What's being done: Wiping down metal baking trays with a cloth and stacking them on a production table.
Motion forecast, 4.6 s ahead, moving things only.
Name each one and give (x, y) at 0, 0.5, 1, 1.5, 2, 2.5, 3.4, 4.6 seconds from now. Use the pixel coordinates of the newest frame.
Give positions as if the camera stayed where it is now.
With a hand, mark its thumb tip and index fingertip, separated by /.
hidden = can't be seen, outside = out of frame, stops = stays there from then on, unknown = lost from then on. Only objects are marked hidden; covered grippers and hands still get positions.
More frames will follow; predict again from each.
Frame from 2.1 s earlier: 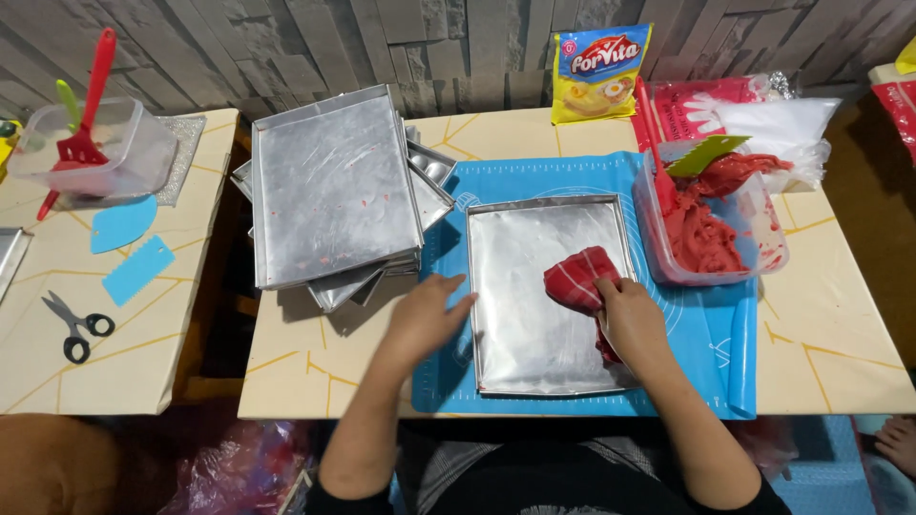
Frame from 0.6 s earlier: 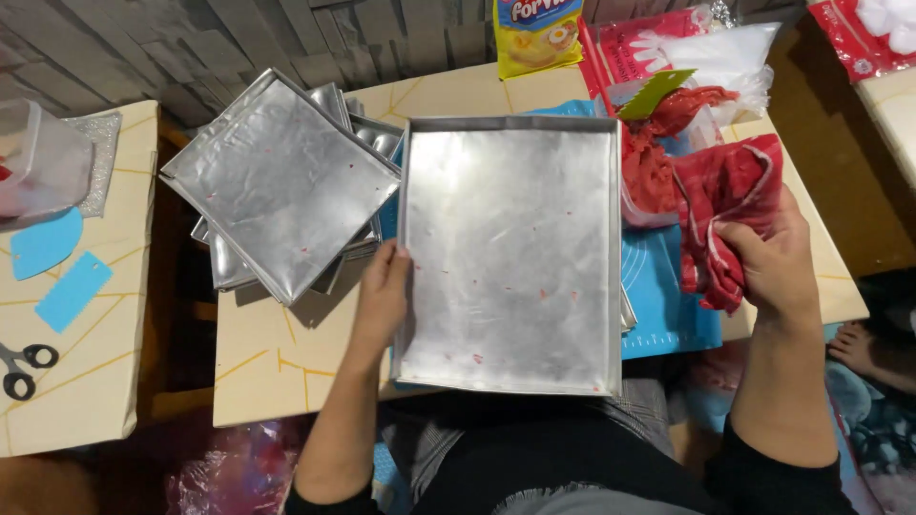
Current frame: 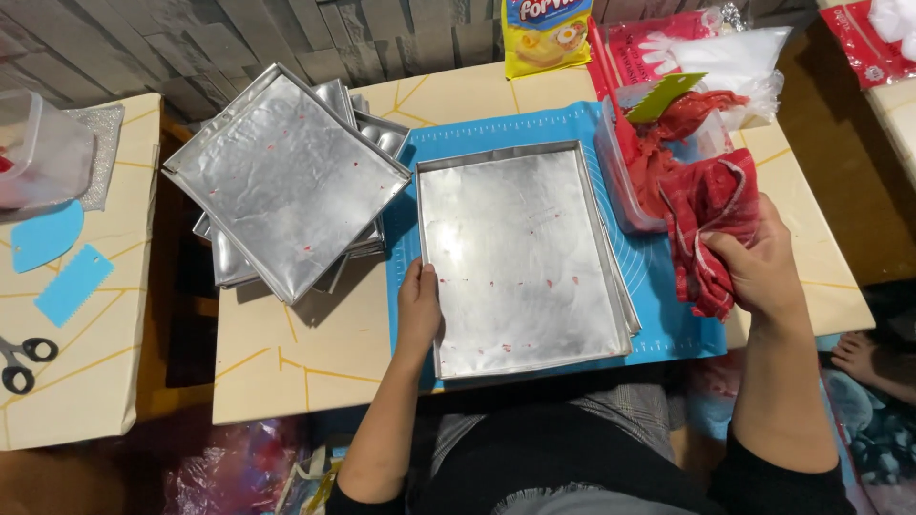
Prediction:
red cloth with white stripes: (708, 226) (688, 224) (567, 198) (513, 170) (464, 234) (516, 328) (545, 309) (590, 265)
left hand: (428, 265)/(441, 257) (462, 285)/(429, 260) (418, 229)/(404, 228) (415, 214)/(415, 216) (416, 214)/(423, 215) (418, 214)/(420, 215) (431, 244)/(412, 220) (432, 244)/(413, 218)
right hand: (704, 233)/(720, 202) (686, 227)/(698, 195) (564, 199)/(563, 148) (526, 186)/(517, 144) (476, 249)/(445, 232) (538, 352)/(510, 343) (556, 324)/(538, 323) (594, 265)/(575, 253)

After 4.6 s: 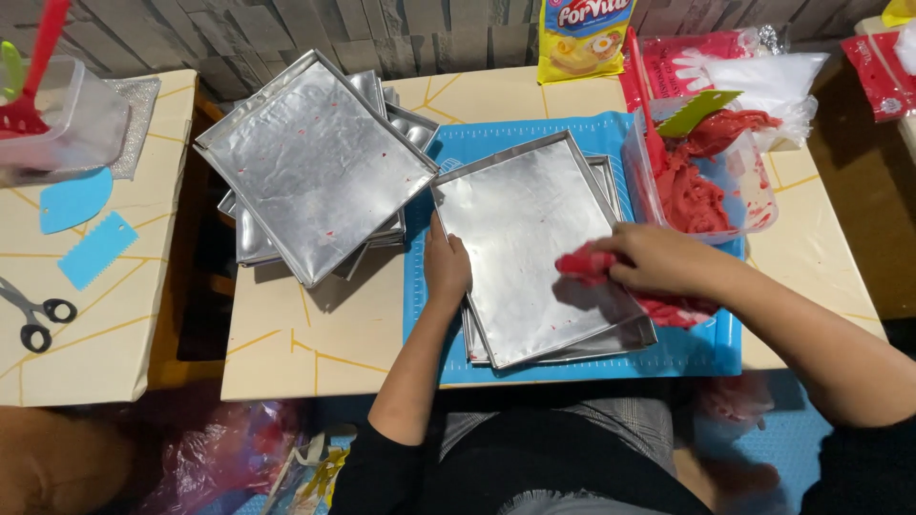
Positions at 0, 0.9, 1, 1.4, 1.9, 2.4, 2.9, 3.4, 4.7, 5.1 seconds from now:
red cloth with white stripes: (608, 272) (608, 311) (623, 298) (558, 212) (609, 303) (541, 296) (579, 325) (502, 245) (590, 332) (649, 294)
left hand: (450, 239)/(432, 213) (453, 236)/(440, 218) (453, 235)/(440, 217) (453, 237)/(440, 218) (451, 236)/(440, 217) (451, 236)/(440, 216) (451, 235)/(438, 218) (453, 234)/(441, 214) (452, 236)/(440, 216) (471, 254)/(461, 262)
right hand: (613, 272)/(593, 260) (617, 316)/(597, 304) (620, 290)/(601, 280) (560, 225)/(545, 205) (621, 316)/(601, 297) (528, 309)/(509, 296) (572, 334)/(549, 340) (499, 248)/(483, 241) (556, 320)/(536, 312) (628, 272)/(607, 258)

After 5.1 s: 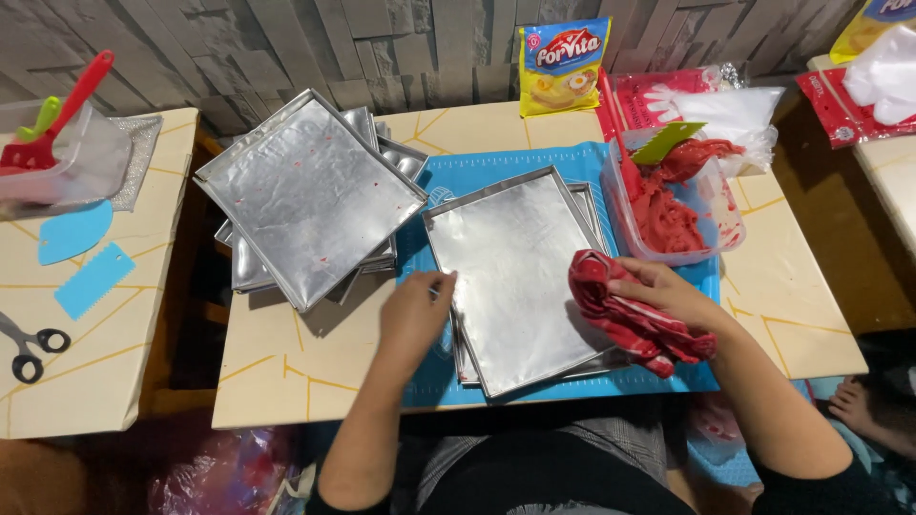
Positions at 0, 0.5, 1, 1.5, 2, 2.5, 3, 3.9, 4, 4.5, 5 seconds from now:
red cloth with white stripes: (630, 312) (655, 329) (663, 323) (698, 315) (698, 307) (567, 219) (542, 223) (492, 261) (495, 272) (484, 313) (487, 321)
crinkled flat metal baking tray: (309, 197) (305, 198) (290, 179) (504, 260) (527, 281) (527, 282) (528, 279) (527, 277) (526, 278) (528, 279) (526, 265)
left hand: (459, 277)/(450, 284) (251, 235)/(226, 241) (217, 207)/(217, 205) (410, 248)/(412, 225) (445, 265)/(447, 245) (443, 262)/(440, 246) (445, 265)/(441, 246) (443, 265)/(440, 247) (445, 264)/(442, 246) (448, 264)/(445, 245) (448, 255)/(444, 236)
right hand: (608, 291)/(589, 278) (637, 315)/(629, 274) (648, 309)/(639, 276) (691, 298)/(680, 271) (693, 294)/(685, 268) (571, 207)/(581, 162) (544, 212)/(547, 190) (478, 255)/(454, 234) (480, 273)/(453, 252) (482, 339)/(454, 322) (477, 344)/(457, 337)

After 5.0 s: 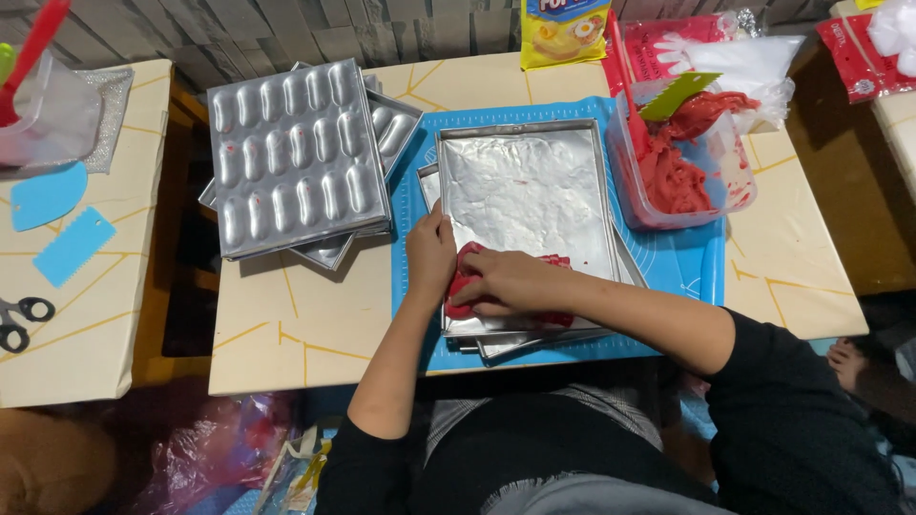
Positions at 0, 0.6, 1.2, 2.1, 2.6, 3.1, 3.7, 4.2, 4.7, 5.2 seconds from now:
red cloth with white stripes: (487, 286) (563, 300) (501, 265) (525, 231) (560, 239) (579, 218) (617, 328) (578, 277) (635, 265) (678, 259)
right hand: (477, 310)/(457, 303) (564, 323)/(542, 321) (490, 292)/(468, 280) (509, 234)/(494, 218) (553, 241)/(533, 207) (578, 208)/(578, 200) (592, 315)/(589, 302) (573, 251)/(552, 243) (617, 255)/(593, 225) (662, 235)/(645, 218)

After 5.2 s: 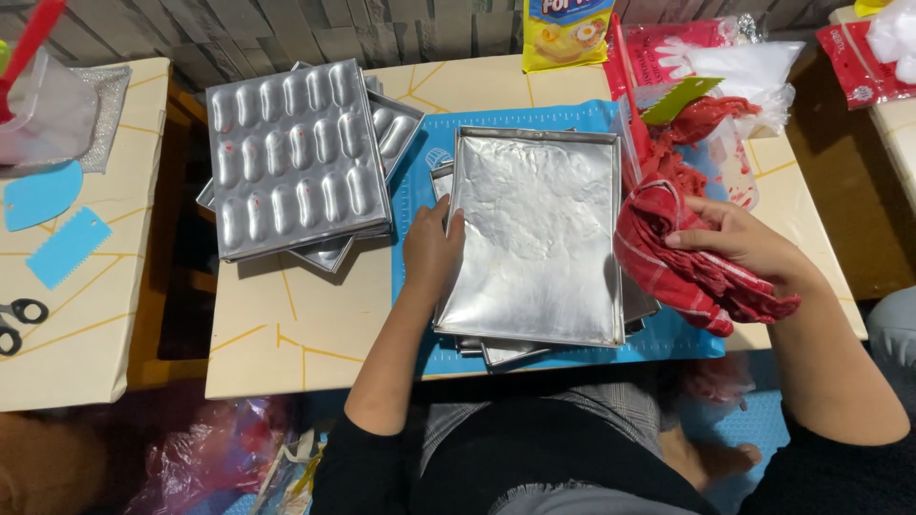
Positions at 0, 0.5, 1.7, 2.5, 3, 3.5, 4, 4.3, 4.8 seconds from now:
red cloth with white stripes: (684, 262) (675, 270) (669, 274) (738, 258) (743, 257) (696, 232) (715, 233) (671, 145) (554, 117)
crinkled flat metal baking tray: (534, 235) (452, 309) stops
metal tray with oval molds: (296, 159) (296, 159) (304, 153) (511, 205) (535, 230) (535, 235) (543, 237) (541, 234) (550, 238)
left hand: (456, 212)/(445, 195) (218, 170)/(216, 160) (216, 154)/(204, 173) (404, 218)/(421, 211) (459, 245)/(451, 242) (465, 257)/(431, 236) (439, 247)/(415, 221) (421, 191)/(426, 186) (442, 147)/(452, 155)
right hand: (668, 238)/(650, 221) (663, 249)/(657, 240) (661, 251)/(644, 235) (741, 233)/(720, 201) (746, 230)/(727, 213) (697, 201)/(681, 179) (723, 230)/(705, 194) (670, 148)/(681, 121) (557, 126)/(540, 68)

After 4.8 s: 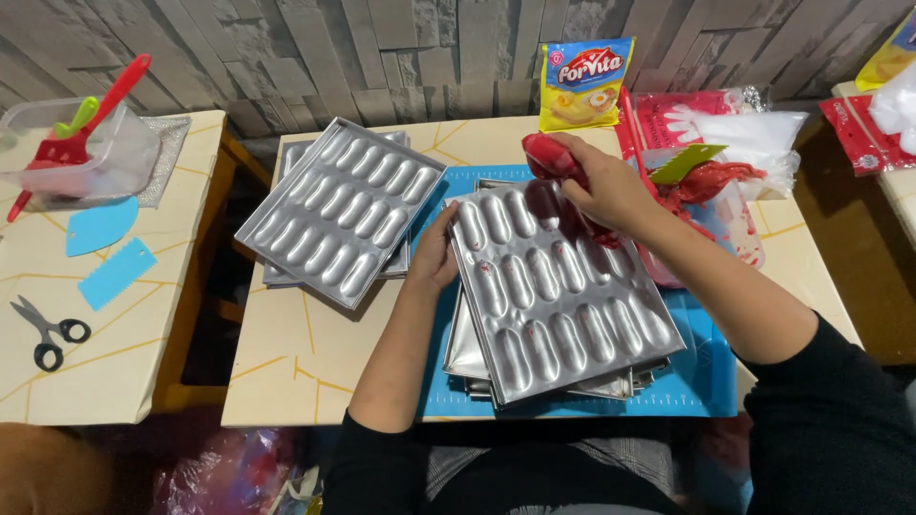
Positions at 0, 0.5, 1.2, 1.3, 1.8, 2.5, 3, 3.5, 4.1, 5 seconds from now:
red cloth with white stripes: (565, 179) (508, 198) (519, 272) (518, 279) (547, 192) (521, 289) (600, 164) (544, 231) (571, 311) (519, 278)
metal tray with oval molds: (561, 289) (564, 287) (557, 289) (557, 290) (558, 282) (556, 278) (564, 283) (568, 288) (555, 274) (559, 256)
left hand: (461, 200)/(470, 207) (464, 189)/(491, 199) (471, 204)/(471, 212) (472, 205)/(470, 213) (476, 217)/(472, 217) (482, 199)/(493, 203) (487, 216)/(486, 220) (493, 217)/(489, 224) (481, 204)/(483, 211) (494, 206)/(518, 217)
right hand: (568, 186)/(553, 135) (498, 215)/(472, 205) (518, 297)/(485, 283) (523, 308)/(489, 293) (543, 185)/(523, 156) (524, 311)/(507, 294) (602, 153)/(589, 137) (539, 220)/(526, 207) (562, 312)/(546, 297) (525, 312)/(501, 279)

